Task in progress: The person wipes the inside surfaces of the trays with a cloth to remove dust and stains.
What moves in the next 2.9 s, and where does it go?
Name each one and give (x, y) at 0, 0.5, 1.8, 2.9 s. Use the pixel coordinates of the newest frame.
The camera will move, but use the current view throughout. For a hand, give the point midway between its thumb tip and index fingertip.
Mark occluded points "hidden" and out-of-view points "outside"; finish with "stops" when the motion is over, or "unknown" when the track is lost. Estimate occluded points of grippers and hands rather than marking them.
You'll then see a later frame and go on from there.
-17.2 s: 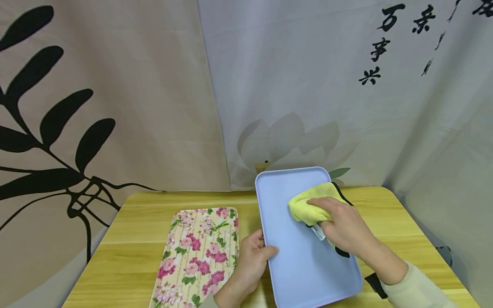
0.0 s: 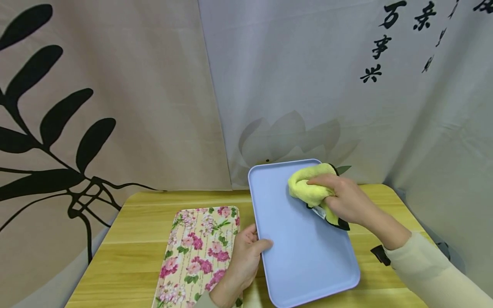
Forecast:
yellow cloth with black trim: (314, 187) (319, 203) (332, 245) (351, 250)
right hand: (311, 190) (314, 208) (330, 250) (357, 249)

